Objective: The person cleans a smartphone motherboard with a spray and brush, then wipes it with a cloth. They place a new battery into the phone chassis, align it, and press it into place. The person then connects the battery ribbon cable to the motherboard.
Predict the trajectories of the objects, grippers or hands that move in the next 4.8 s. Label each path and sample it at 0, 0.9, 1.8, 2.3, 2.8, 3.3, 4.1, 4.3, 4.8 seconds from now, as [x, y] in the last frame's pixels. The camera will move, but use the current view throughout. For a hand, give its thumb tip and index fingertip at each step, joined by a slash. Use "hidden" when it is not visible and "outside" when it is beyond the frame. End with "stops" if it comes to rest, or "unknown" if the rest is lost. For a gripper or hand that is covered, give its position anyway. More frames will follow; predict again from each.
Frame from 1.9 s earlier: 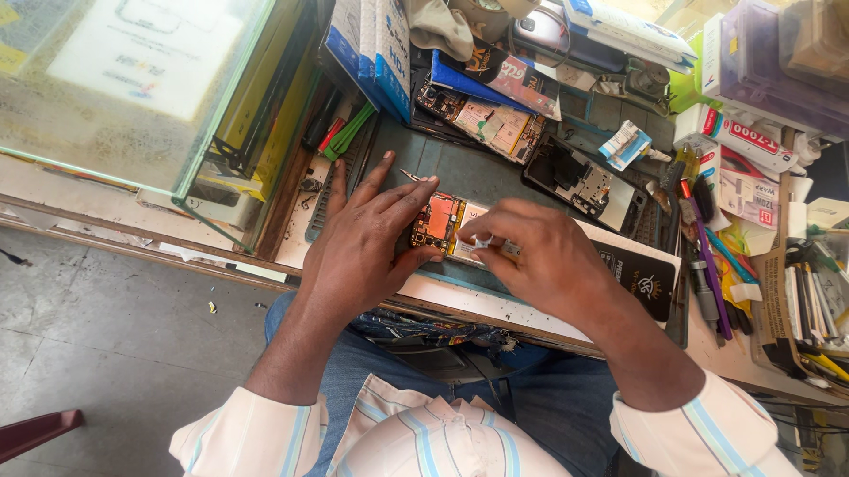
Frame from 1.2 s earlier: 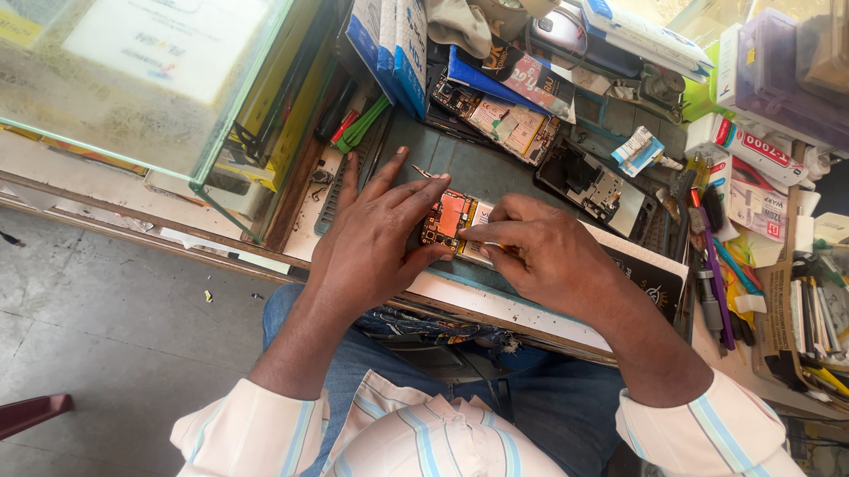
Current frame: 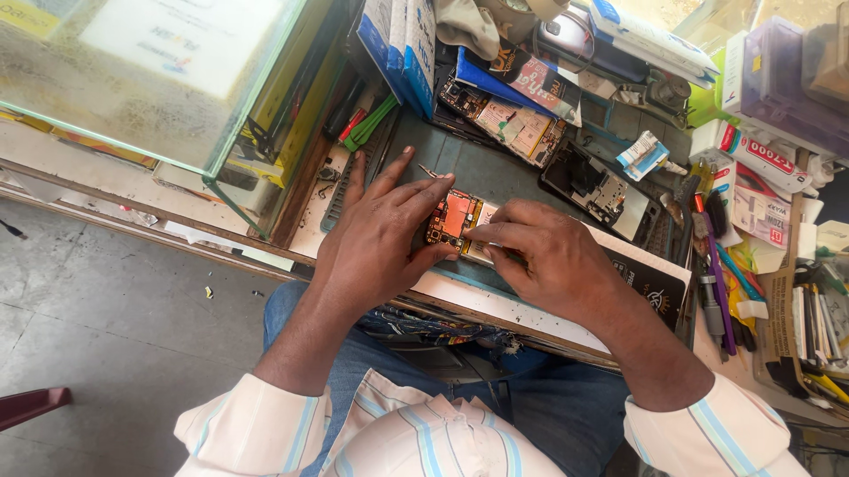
left hand: [456, 257]/[447, 175] [457, 257]/[448, 175] [454, 256]/[446, 177] [456, 257]/[446, 180] [457, 258]/[448, 180] [461, 254]/[459, 203] [471, 282]/[459, 199] [470, 279]/[459, 200] [469, 266]/[447, 191]
right hand: [492, 257]/[472, 235] [488, 262]/[476, 240] [483, 243]/[481, 218] [484, 241]/[473, 220] [489, 239]/[477, 221] [491, 236]/[480, 214] [490, 233]/[485, 215] [486, 234]/[482, 217] [481, 238]/[469, 216]

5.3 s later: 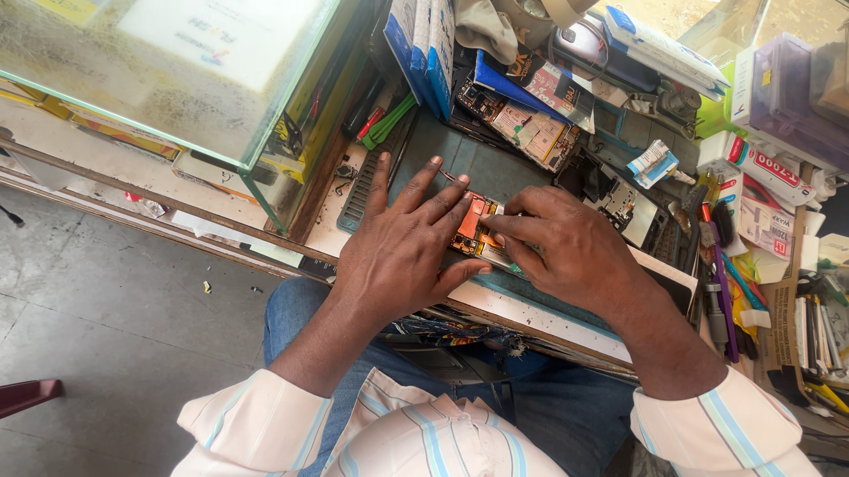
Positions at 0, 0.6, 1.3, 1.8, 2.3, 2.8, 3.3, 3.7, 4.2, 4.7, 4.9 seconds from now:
left hand: [490, 264]/[467, 193] [486, 261]/[463, 194] [467, 252]/[465, 190] [460, 254]/[471, 195] [453, 246]/[477, 204] [458, 242]/[479, 201] [455, 243]/[472, 197] [482, 284]/[474, 265] [483, 308]/[483, 265] stops
right hand: [504, 241]/[490, 221] [502, 242]/[488, 223] [515, 240]/[491, 223] [503, 242]/[489, 221] [499, 293]/[492, 225] [505, 286]/[497, 222] [501, 274]/[484, 215] stops

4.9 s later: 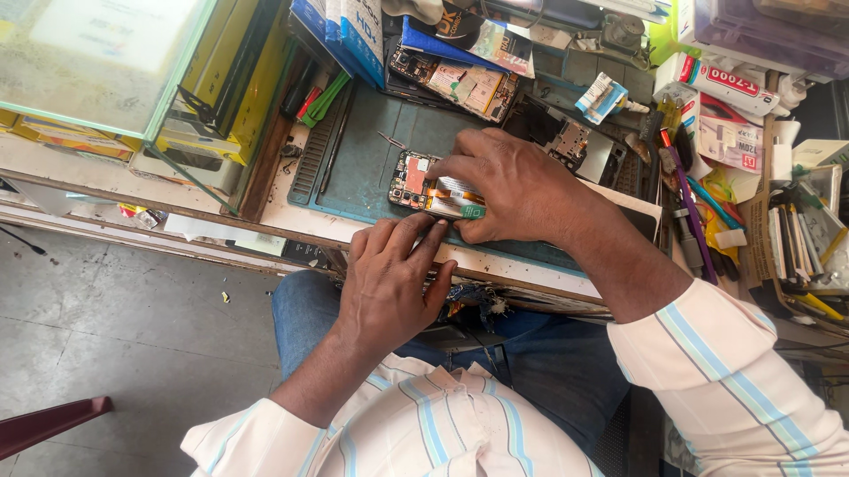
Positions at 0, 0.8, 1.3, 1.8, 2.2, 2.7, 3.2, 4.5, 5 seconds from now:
left hand: [449, 263]/[440, 221] [448, 262]/[440, 218] [448, 260]/[435, 216] [449, 237]/[444, 218] [446, 220]/[458, 223] [446, 216]/[448, 224] stops
right hand: [464, 231]/[435, 171] [466, 229]/[433, 170] [468, 225]/[429, 183] [461, 229]/[427, 181] [467, 226]/[429, 183] stops

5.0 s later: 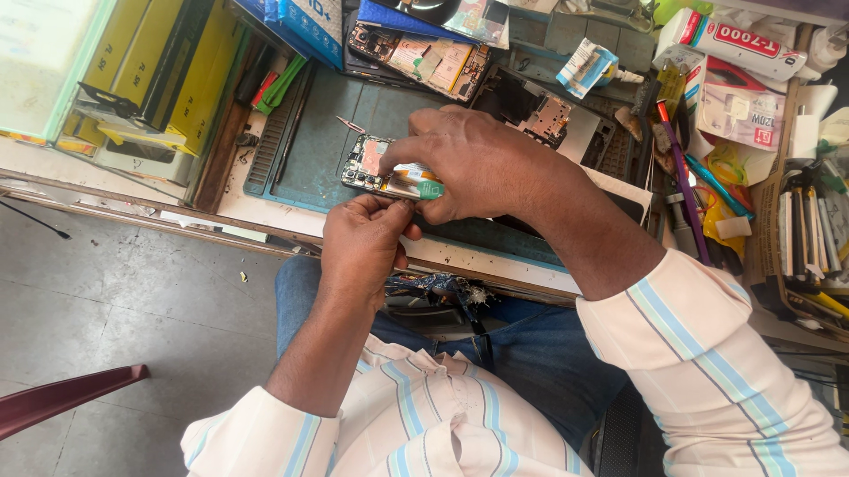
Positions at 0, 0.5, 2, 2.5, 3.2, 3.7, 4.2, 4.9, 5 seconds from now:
opened smartphone chassis with battery: [409, 175] [409, 174] [407, 174] [406, 173] [405, 174] [406, 177] [423, 163] [450, 170] [450, 170]
black replacement screen with orange ribbon cable: [622, 208] [622, 208] [622, 208] [622, 208] [622, 208] [622, 208] [622, 208] [580, 227] [581, 226]
left hand: [410, 202]/[409, 206] [410, 202]/[409, 207] [408, 203]/[408, 207] [408, 202]/[408, 207] [407, 202]/[406, 209] [404, 208]/[409, 217] [380, 274]/[385, 252] [414, 238]/[420, 164] [424, 219]/[450, 133]
right hand: [432, 224]/[387, 168] [433, 224]/[389, 168] [431, 225]/[389, 170] [428, 226]/[388, 168] [427, 224]/[388, 168] [422, 222]/[389, 174] [449, 213]/[417, 131] [569, 276]/[585, 203] [570, 280]/[586, 206]

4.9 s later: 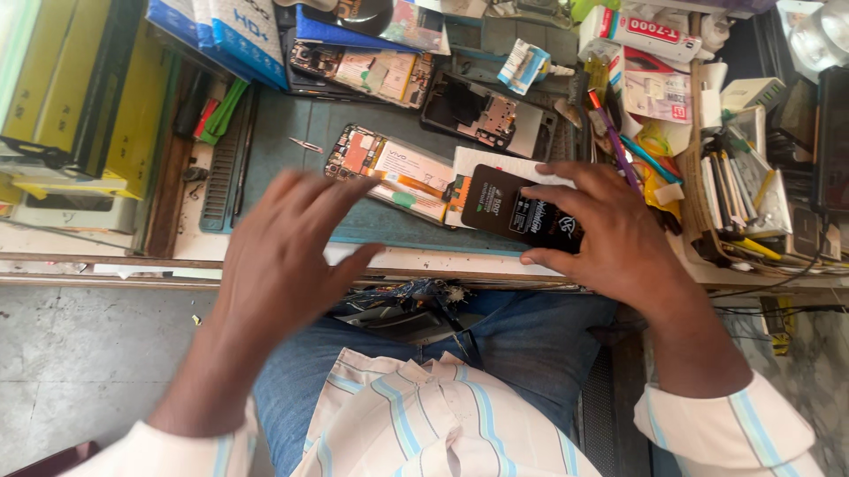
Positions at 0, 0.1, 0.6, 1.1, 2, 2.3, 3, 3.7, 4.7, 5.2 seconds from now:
opened smartphone chassis with battery: [395, 176] [395, 176] [405, 183] [398, 180] [341, 177] [347, 177] [348, 184] [352, 173] [332, 182] [332, 182]
black replacement screen with orange ribbon cable: [527, 212] [527, 211] [532, 219] [523, 203] [464, 185] [472, 186] [484, 198] [482, 186] [468, 191] [468, 191]
left hand: [376, 248]/[370, 176] [383, 228]/[394, 142] [387, 221]/[418, 131] [387, 216]/[420, 126] [340, 217]/[351, 95] [340, 219]/[348, 105] [354, 225]/[318, 138] [368, 216]/[342, 153] [351, 216]/[320, 150] [350, 216]/[319, 152]
right hand: [525, 258]/[527, 189] [527, 261]/[528, 192] [533, 261]/[528, 198] [524, 250]/[521, 187] [465, 234]/[466, 175] [474, 237]/[474, 172] [491, 235]/[511, 185] [489, 222]/[512, 178] [492, 217]/[511, 194] [490, 218]/[510, 197]

